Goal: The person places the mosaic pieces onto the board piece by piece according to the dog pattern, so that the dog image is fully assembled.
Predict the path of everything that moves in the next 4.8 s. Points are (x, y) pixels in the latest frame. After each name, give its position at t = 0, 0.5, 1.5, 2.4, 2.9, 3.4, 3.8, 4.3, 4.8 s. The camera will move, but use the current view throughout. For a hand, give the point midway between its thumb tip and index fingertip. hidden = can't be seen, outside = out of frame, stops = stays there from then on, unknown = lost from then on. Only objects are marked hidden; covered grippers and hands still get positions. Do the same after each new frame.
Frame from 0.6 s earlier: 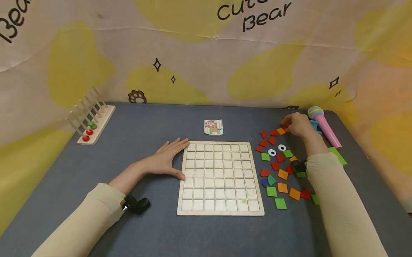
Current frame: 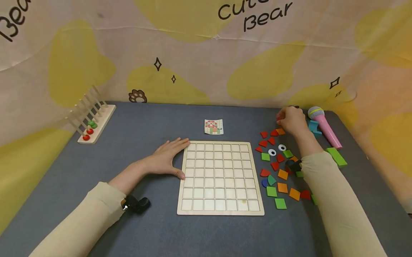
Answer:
red quarter-circle tile: (279, 121) (241, 118) (198, 144) (200, 148) stops
right hand: (276, 120) (238, 119) (197, 143) (198, 146) (200, 141) (223, 130) (254, 126) (273, 126) (278, 132)

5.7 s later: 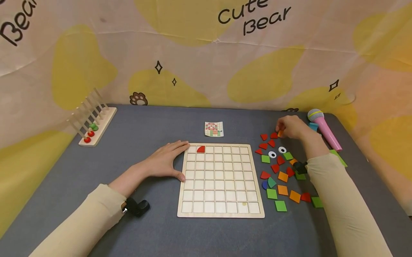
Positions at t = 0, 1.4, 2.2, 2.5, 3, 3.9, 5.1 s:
orange square tile: (280, 133) (223, 142) (210, 149) stops
right hand: (278, 134) (218, 144) (206, 148) (205, 146) (205, 147) (234, 134) (260, 137)

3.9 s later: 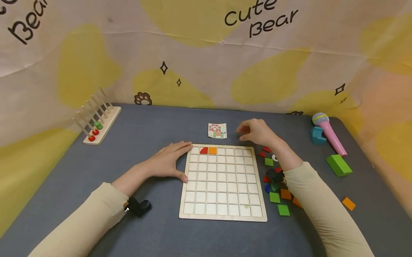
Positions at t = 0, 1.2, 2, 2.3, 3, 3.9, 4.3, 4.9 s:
red quarter-circle tile: hidden (267, 139) (256, 132) (244, 133) (223, 140) (221, 151) stops
right hand: (237, 135) (264, 140) (252, 133) (240, 135) (219, 142) (216, 150) stops

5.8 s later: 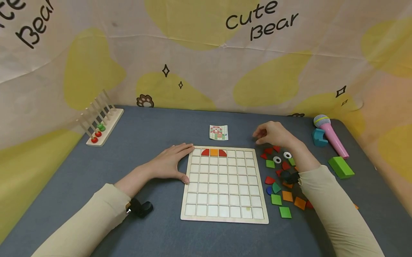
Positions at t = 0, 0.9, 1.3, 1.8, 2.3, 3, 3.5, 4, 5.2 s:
red quarter-circle tile: hidden (278, 140) (278, 139) (265, 135) (234, 137) (199, 154) (196, 159) stops
right hand: (253, 140) (274, 140) (274, 141) (261, 137) (229, 140) (197, 153) (195, 157) (192, 160) (214, 141)

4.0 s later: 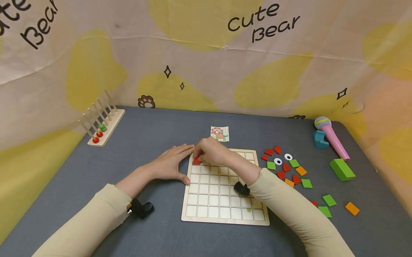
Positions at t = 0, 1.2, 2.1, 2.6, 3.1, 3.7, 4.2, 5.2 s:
green square tile: (271, 165) (271, 165) (271, 165) (271, 165) (271, 165) (248, 148) (215, 153) (196, 167)
right hand: (194, 160) (216, 142) (266, 152) (267, 164) (268, 165) (244, 149) (212, 151) (194, 165)

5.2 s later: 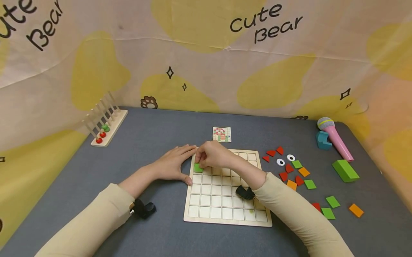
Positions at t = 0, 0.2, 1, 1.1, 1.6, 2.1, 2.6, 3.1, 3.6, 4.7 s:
red quarter-circle tile: (271, 153) (271, 153) (271, 153) (271, 153) (271, 153) (271, 153) (270, 152) (270, 152) (271, 151) (234, 155)
right hand: (196, 166) (196, 166) (196, 168) (197, 167) (220, 153) (251, 149) (267, 153) (268, 155) (268, 153) (232, 158)

